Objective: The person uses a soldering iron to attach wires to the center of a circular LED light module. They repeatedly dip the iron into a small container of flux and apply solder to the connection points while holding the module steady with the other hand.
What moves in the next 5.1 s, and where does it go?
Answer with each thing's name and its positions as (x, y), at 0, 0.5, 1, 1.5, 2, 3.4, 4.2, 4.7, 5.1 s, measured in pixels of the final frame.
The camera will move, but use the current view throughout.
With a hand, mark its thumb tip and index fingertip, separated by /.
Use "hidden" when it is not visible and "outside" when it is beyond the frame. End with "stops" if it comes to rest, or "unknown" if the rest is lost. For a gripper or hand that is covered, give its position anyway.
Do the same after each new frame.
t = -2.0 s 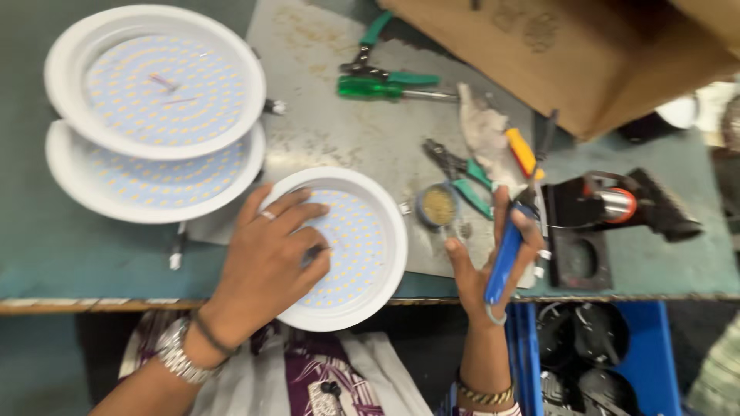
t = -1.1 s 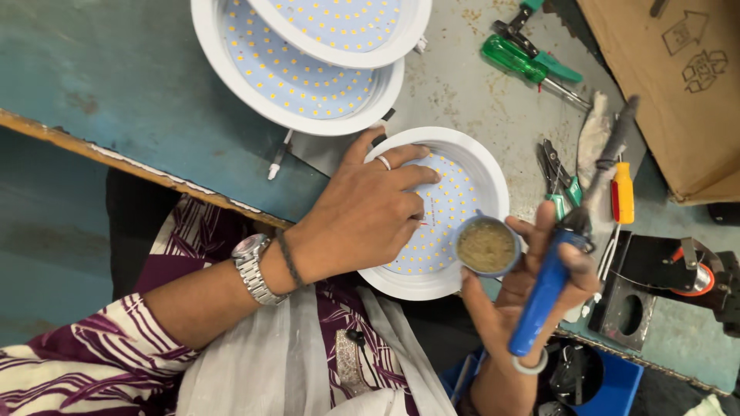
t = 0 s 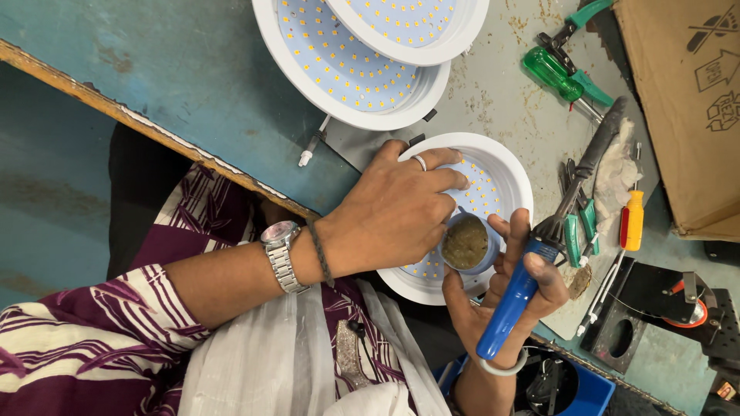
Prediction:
blue soldering iron: (547, 239) (611, 268) (641, 262) (580, 342) (553, 321) (548, 320) (574, 336) (607, 364) (612, 371)
small blue flux container: (468, 243) (521, 256) (561, 239) (551, 267) stops
round white LED light module: (446, 220) (447, 222) (445, 230) (447, 229) (447, 230) (447, 229) (443, 231) (451, 241) (456, 211)
left hand: (437, 224)/(437, 218) (433, 228)/(430, 225) (435, 234)/(424, 233) (435, 232)/(424, 232) (438, 233)/(427, 231) (436, 231)/(429, 229) (429, 233)/(424, 230) (366, 365)/(397, 275) (417, 200)/(428, 170)
right hand: (442, 269)/(521, 265) (492, 278)/(594, 285) (543, 253)/(625, 271) (626, 372)/(609, 354) (581, 332)/(579, 325) (572, 330)/(583, 327) (613, 362)/(612, 353) (644, 405)/(624, 370) (620, 414)/(629, 377)

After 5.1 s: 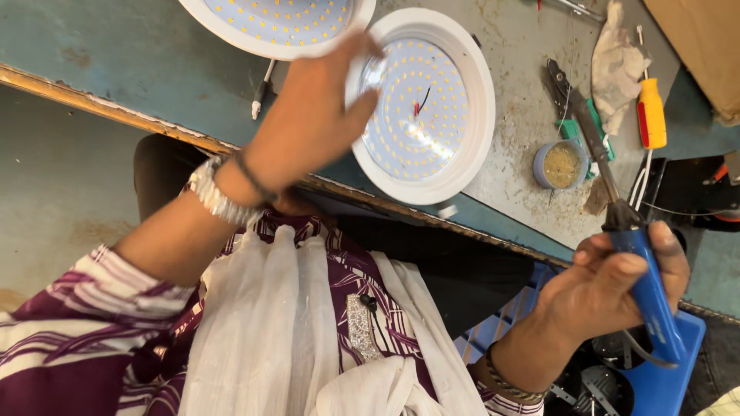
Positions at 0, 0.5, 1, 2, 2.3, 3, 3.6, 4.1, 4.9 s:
blue soldering iron: (627, 229) (507, 164) (506, 156) (604, 197) (651, 181) (620, 157) (577, 141) (553, 129) (542, 129)
small blue flux container: (560, 166) (560, 166) (560, 166) (560, 166) (560, 166) (552, 165) (497, 183) (481, 166) (470, 163)
round white LED light module: (420, 106) (417, 167) (416, 159) (428, 145) (429, 147) (420, 148) (429, 145) (434, 142) (435, 145)
left hand: (369, 97)/(372, 64) (440, 98)/(463, 83) (395, 167)/(405, 159) (435, 162)/(435, 156) (426, 170)/(431, 168) (425, 149)/(411, 142) (423, 151)/(426, 146) (430, 140)/(432, 136) (433, 143)/(429, 135)
right hand: (639, 265)/(653, 234) (477, 192)/(497, 174) (478, 177)/(496, 163) (567, 213)/(599, 202) (606, 193)/(636, 184) (527, 172)/(604, 156) (462, 203)/(552, 162) (443, 189)/(523, 151) (440, 190)/(508, 154)

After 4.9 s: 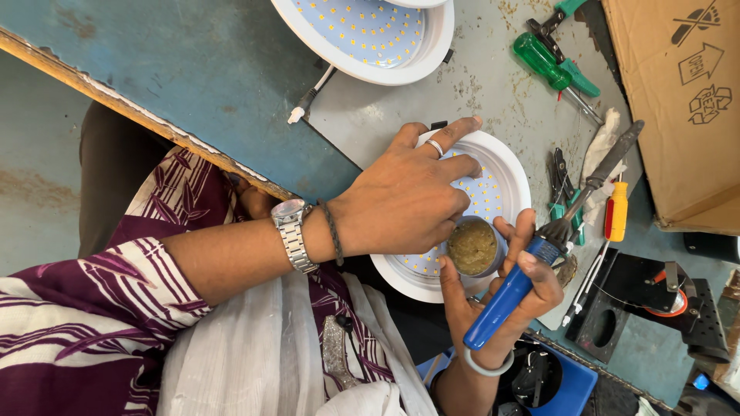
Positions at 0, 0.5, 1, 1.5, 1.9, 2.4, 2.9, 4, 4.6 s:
blue soldering iron: (549, 243) (651, 284) (618, 281) (547, 313) (543, 311) (559, 322) (551, 314) (540, 312) (548, 316)
small blue flux container: (474, 246) (567, 258) (536, 241) stops
left hand: (449, 225)/(445, 214) (438, 213)/(434, 208) (434, 215)/(426, 214) stops
right hand: (441, 262)/(518, 261) (536, 259)/(625, 288) (598, 294)/(633, 285) (576, 328)/(569, 323) (573, 320)/(562, 318) (593, 333)/(594, 332) (584, 326)/(584, 324) (568, 319)/(563, 320) (578, 329)/(564, 324)

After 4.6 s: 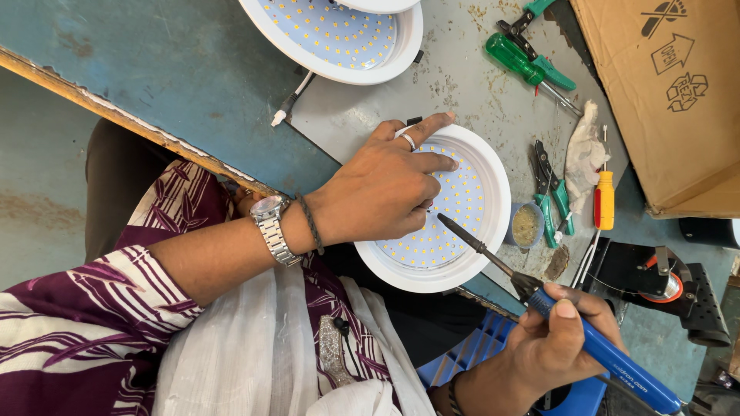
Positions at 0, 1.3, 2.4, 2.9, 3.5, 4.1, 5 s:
blue soldering iron: (540, 298) hidden hidden (485, 249) (499, 247) stops
round white LED light module: (427, 208) outside hidden hidden hidden hidden hidden
round white LED light module: (375, 5) (375, 5) outside (395, 232) (396, 220) stops
left hand: (421, 205)/(414, 204) outside outside (467, 181)/(458, 174) (405, 228)/(419, 218) (440, 199)/(413, 185) (411, 209)/(409, 209)

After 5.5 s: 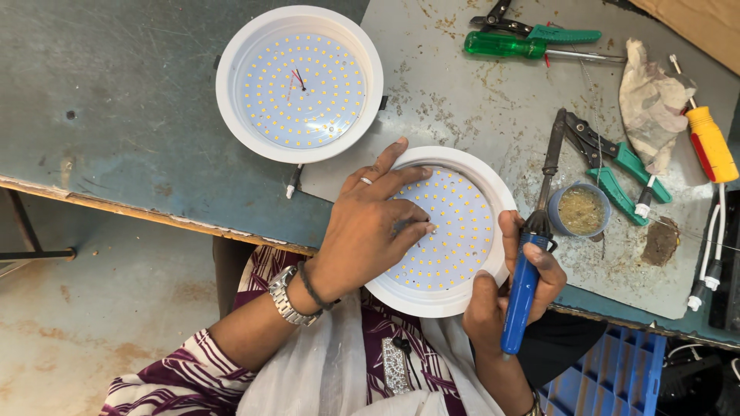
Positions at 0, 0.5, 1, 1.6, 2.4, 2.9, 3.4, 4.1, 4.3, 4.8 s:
blue soldering iron: (536, 237) (537, 236) (572, 253) (653, 222) (577, 218) (522, 192) (519, 197) (506, 204) (506, 203) (654, 220)
small blue flux container: (579, 210) (579, 210) (579, 210) (579, 210) (489, 250) (451, 228) (442, 233) (431, 237) (430, 236) (522, 238)
round white LED light module: (432, 232) (430, 231) (427, 233) (423, 234) (417, 226) stops
left hand: (424, 231)/(419, 227) (426, 248)/(429, 240) (418, 244)/(411, 241) (410, 244)/(403, 241) (409, 232)/(409, 230) (408, 230)/(406, 222) stops
right hand: (488, 276)/(527, 250) (487, 275)/(527, 252) (504, 269)/(568, 264) (537, 235)/(642, 216) (469, 279)/(546, 241) (450, 266)/(489, 220) (445, 272)/(484, 228) (444, 274)/(472, 231) (444, 274)/(471, 232) (530, 279)/(610, 241)

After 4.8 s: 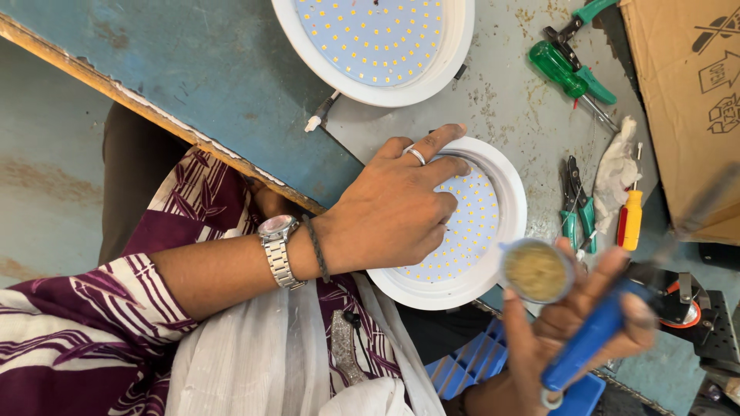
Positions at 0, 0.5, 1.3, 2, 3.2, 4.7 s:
blue soldering iron: (634, 289) (632, 254) (551, 328) (543, 316) (546, 318) (600, 336)
small blue flux container: (535, 270) (561, 234) (548, 246) stops
round white LED light module: (441, 223) (438, 229) (438, 228) (439, 227) (442, 228) (450, 239)
left hand: (435, 222)/(432, 217) (428, 227)/(426, 220) (430, 232)/(427, 223) (429, 230)/(428, 219) (431, 227)/(429, 222) (399, 283)/(408, 224)
right hand: (503, 296)/(605, 296) (531, 242)/(617, 259) (594, 346)/(615, 349) (575, 327)/(606, 334) (580, 326)/(605, 332) (639, 372)/(611, 349)

